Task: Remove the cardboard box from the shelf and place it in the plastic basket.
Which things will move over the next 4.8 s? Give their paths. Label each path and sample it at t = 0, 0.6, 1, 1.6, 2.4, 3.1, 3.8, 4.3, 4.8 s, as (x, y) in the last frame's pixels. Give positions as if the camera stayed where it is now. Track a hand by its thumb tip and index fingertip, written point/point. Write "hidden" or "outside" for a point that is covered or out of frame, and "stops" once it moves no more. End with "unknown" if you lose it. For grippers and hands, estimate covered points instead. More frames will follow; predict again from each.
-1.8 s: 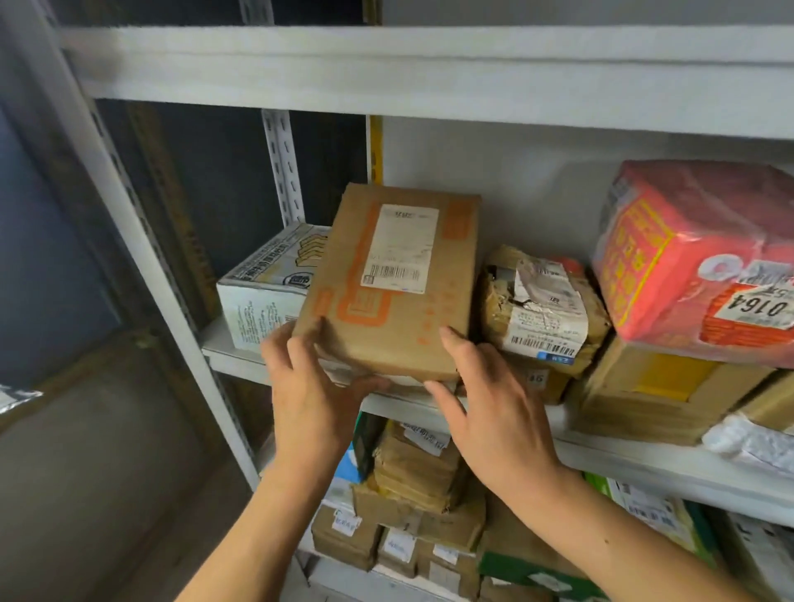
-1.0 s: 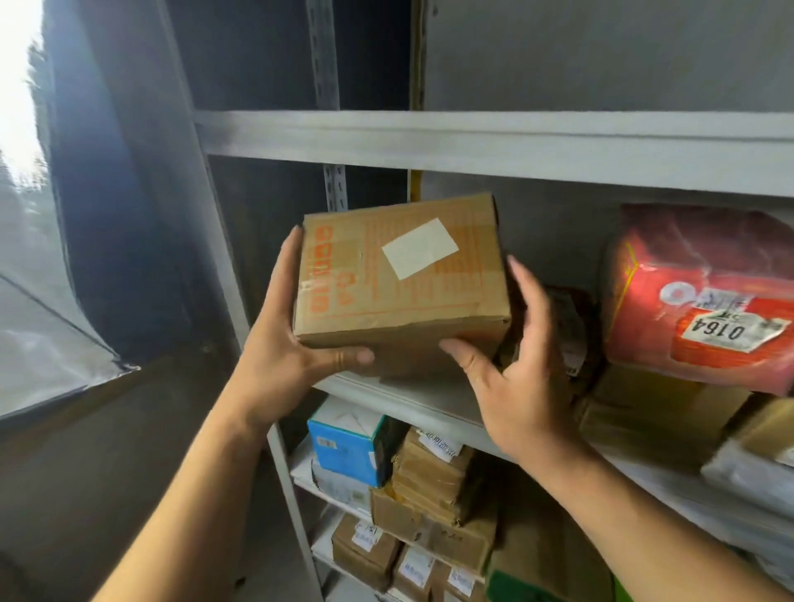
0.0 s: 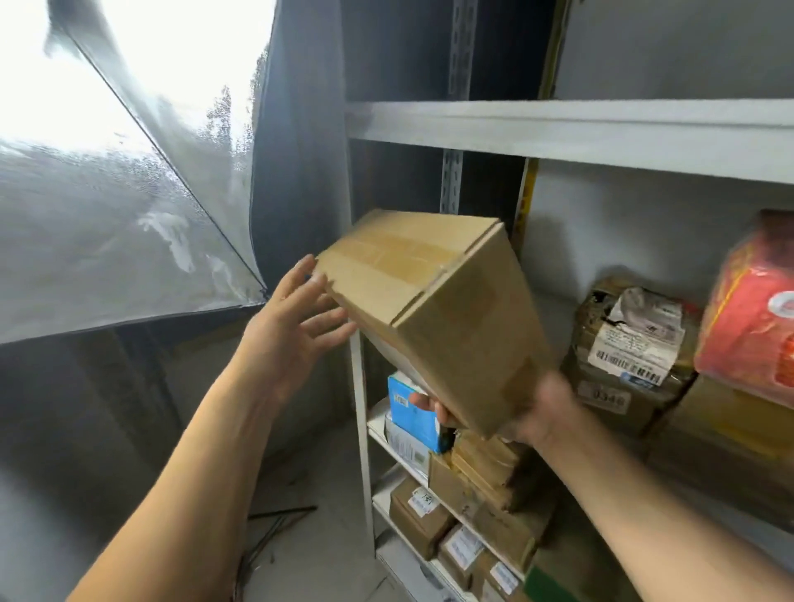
large cardboard box with orange print: (434, 310) (416, 294) (433, 309) (476, 259) (483, 279) (493, 267) stops
crumpled brown parcel with torn label: (636, 333) (636, 333) (636, 333) (636, 333) (636, 333) (635, 330) (603, 342) (593, 317) (590, 314)
left hand: (325, 277)/(322, 263) (307, 295)/(333, 281) (314, 291)/(350, 299) (421, 297)/(426, 304) (449, 303)/(437, 307) (604, 375)/(622, 322) (554, 340)/(549, 295) (536, 322)/(544, 294) (537, 280)/(562, 275)
right hand: (501, 330)/(453, 351) (465, 406)/(459, 264) (481, 363)/(451, 328) (513, 340)/(536, 289) (533, 344)/(549, 311) (622, 392)/(642, 390) (657, 385)/(644, 356) (638, 369)/(639, 332) (663, 330)/(626, 313)

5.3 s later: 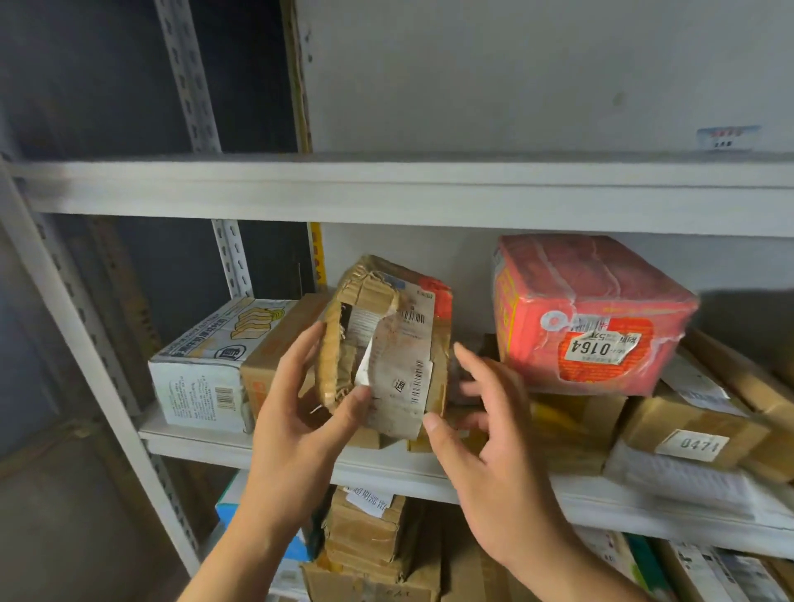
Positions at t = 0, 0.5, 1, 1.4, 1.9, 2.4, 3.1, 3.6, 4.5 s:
crumpled brown parcel with torn label: (385, 348) (413, 364) (364, 355) (338, 353) (218, 318) (207, 315) stops
small cardboard box labelled 0346: (443, 437) (443, 437) (443, 437) (443, 437) (443, 437) (437, 393) (444, 374) (435, 371) (273, 313)
left hand: (368, 395)/(333, 325) (407, 428)/(346, 330) (375, 406)/(386, 416) (326, 392)/(293, 344) (183, 340)/(176, 317) (353, 385)/(353, 375) (426, 446)/(423, 424) (397, 427)/(393, 415) (237, 343)/(226, 327)
right hand: (430, 422)/(453, 348) (451, 366)/(413, 358) (395, 390)/(388, 351) (367, 380)/(362, 349) (384, 415)/(372, 391) (454, 453)/(460, 405) (454, 454)/(470, 398) (439, 450)/(487, 387) (301, 349)/(321, 304)

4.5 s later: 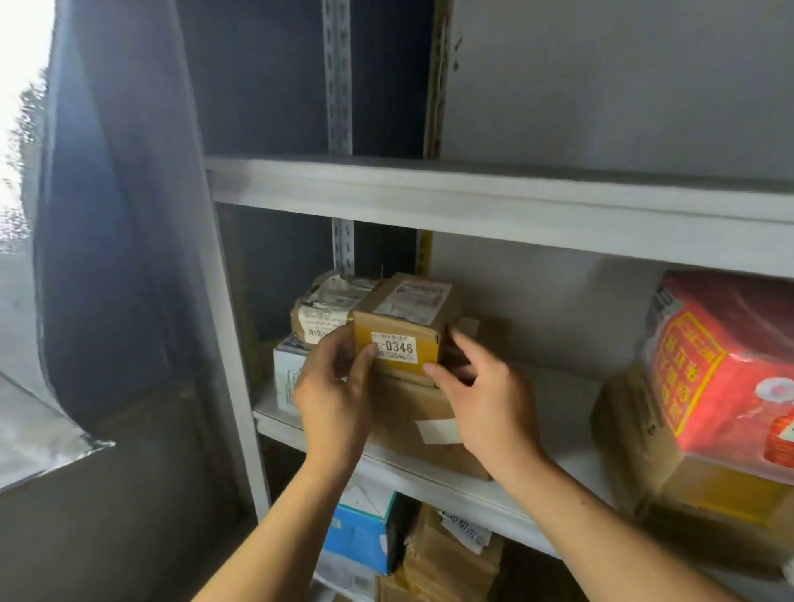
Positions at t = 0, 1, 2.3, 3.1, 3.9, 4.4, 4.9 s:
red plastic-wrapped box: (726, 372) (716, 366) (547, 413) (518, 417) (540, 435) (538, 444) (562, 382)
left hand: (369, 347)/(359, 330) outside/(742, 326) (566, 540)/(532, 408) (543, 459)/(504, 406) (573, 541)/(508, 435) (585, 470)/(584, 386) (605, 466)/(493, 331)
right hand: (432, 365)/(453, 320) outside (692, 560)/(731, 409) outside/(707, 434) outside/(763, 432) (747, 450)/(649, 300) outside/(729, 365)

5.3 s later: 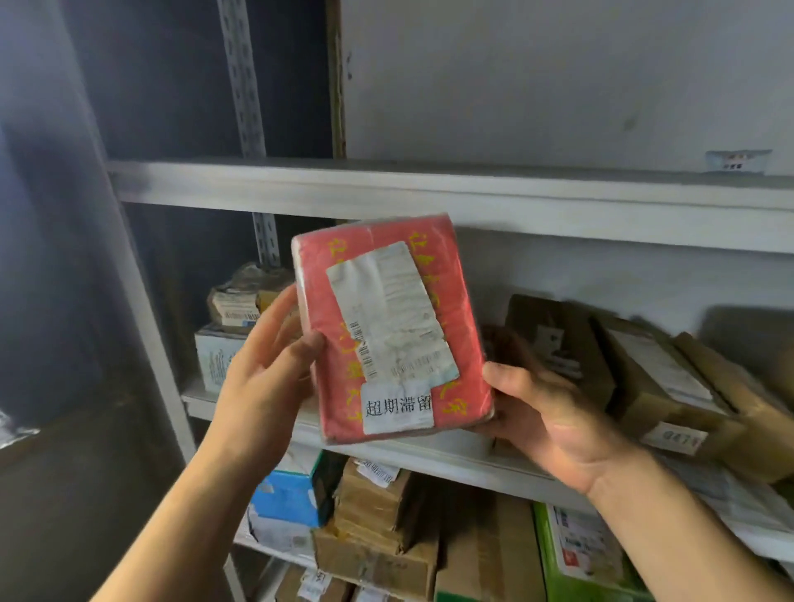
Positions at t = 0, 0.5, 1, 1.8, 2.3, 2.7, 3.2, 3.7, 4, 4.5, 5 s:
red plastic-wrapped box: (391, 329) (372, 343) outside hidden hidden hidden hidden hidden hidden hidden hidden
left hand: (325, 334)/(317, 285) (317, 377)/(300, 304) outside unknown
right hand: (469, 384)/(462, 332) (453, 389)/(445, 322) outside/(389, 553) unknown

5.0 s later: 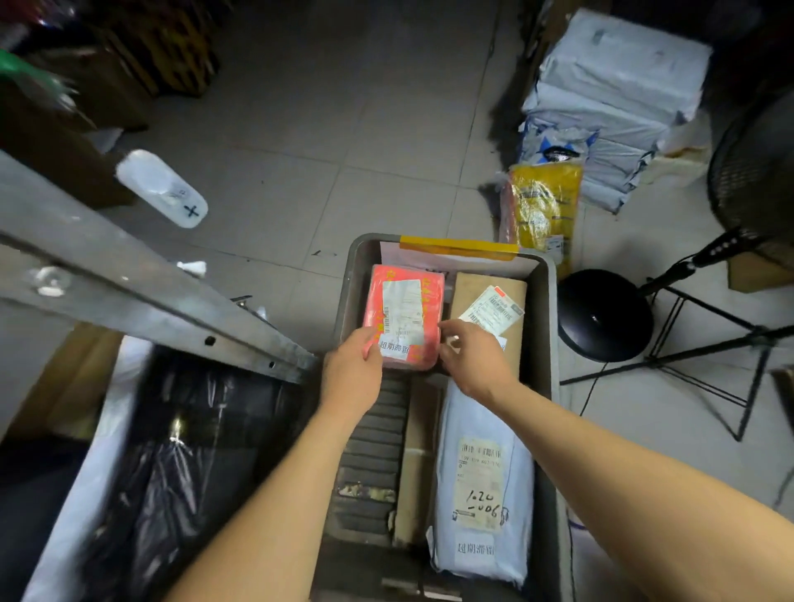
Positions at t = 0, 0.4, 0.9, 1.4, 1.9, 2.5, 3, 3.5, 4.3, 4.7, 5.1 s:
left hand: (375, 345)/(377, 329) (415, 427)/(424, 399) outside unknown
right hand: (441, 342)/(439, 327) (508, 458)/(500, 418) outside unknown

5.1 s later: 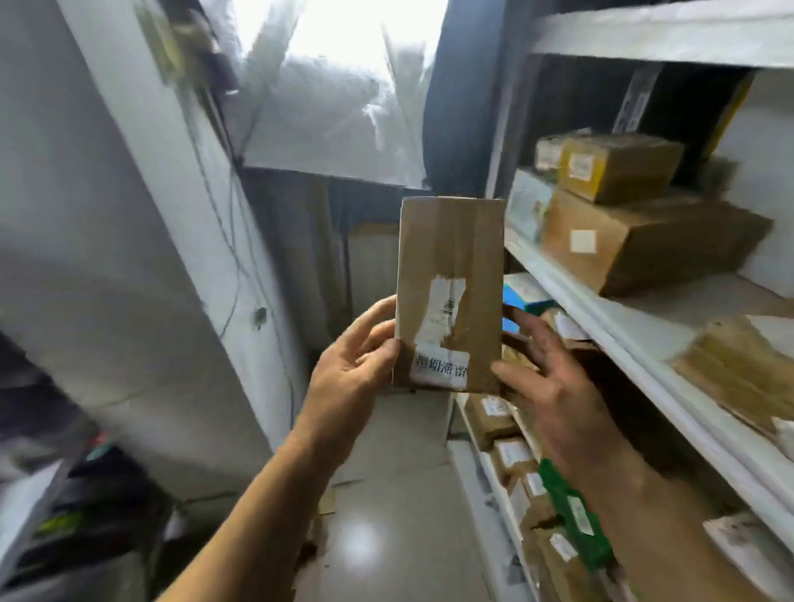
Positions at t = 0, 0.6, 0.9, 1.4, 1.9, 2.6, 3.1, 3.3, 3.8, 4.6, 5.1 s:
narrow taped cardboard box with torn label: (449, 294) outside hidden hidden hidden hidden hidden hidden hidden hidden hidden
left hand: (396, 346)/(407, 305) outside unknown
right hand: (491, 361)/(496, 306) outside outside unknown

